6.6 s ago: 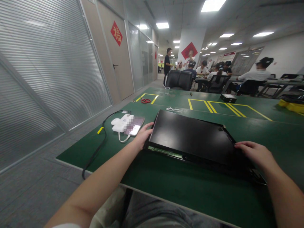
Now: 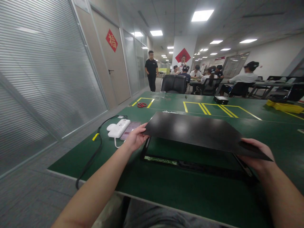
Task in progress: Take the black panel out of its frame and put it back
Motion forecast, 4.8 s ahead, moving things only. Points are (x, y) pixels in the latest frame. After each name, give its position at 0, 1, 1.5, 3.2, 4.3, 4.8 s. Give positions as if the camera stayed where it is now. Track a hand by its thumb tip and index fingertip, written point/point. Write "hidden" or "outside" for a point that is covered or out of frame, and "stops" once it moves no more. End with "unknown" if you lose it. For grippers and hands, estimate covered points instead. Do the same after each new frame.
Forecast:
black flat panel: (196, 130) (181, 134) (185, 134) (187, 139) (190, 143) (190, 143)
left hand: (145, 130)/(149, 123) (142, 130)/(141, 126) (148, 133)/(151, 123) (153, 139)/(155, 130) (152, 139)/(156, 139) (150, 141)/(155, 139)
right hand: (240, 141)/(238, 138) (230, 143)/(229, 137) (231, 143)/(231, 138) (231, 143)/(230, 142) stops

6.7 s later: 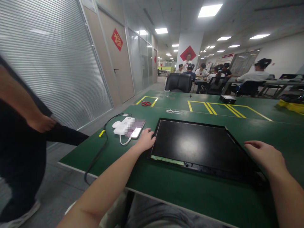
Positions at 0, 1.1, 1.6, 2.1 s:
black flat panel: (196, 143) (193, 139) (191, 138) (191, 137)
left hand: (154, 138)/(155, 135) (156, 131)/(155, 126) (158, 131)/(154, 126) (159, 131)/(159, 127)
right hand: (246, 145)/(245, 146) (238, 147)/(235, 149) (236, 148)/(233, 148) (235, 148)/(232, 148)

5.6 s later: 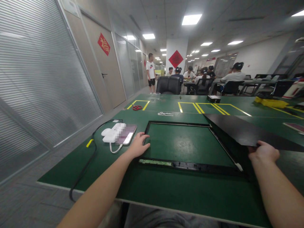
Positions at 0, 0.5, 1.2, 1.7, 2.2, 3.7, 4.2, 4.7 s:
black flat panel: (243, 130) (226, 130) (198, 130) (183, 133) (178, 131) (180, 139) stops
left hand: (149, 144)/(149, 138) (148, 143)/(149, 137) (145, 132)/(147, 130) (140, 132)/(143, 126) (140, 133)/(142, 123) (148, 144)/(151, 132) (150, 137)/(150, 132) (149, 136)/(150, 132)

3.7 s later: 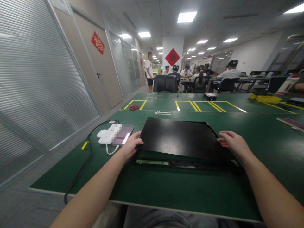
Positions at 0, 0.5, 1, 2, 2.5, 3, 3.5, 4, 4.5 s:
left hand: (144, 144)/(148, 132) (147, 136)/(147, 132) (146, 136)/(147, 132) (144, 144)/(144, 141) (142, 140)/(143, 133) (140, 140)/(140, 138) (139, 140)/(143, 139) (144, 137)/(143, 131) (144, 136)/(142, 131)

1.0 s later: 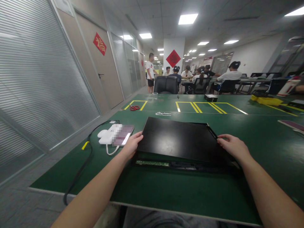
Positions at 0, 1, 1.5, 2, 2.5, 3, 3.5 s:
left hand: (146, 137)/(147, 133) (144, 144)/(145, 142) (142, 141)/(144, 134) (141, 141)/(140, 138) (139, 141)/(143, 140) (144, 137)/(143, 131) (144, 137)/(142, 131)

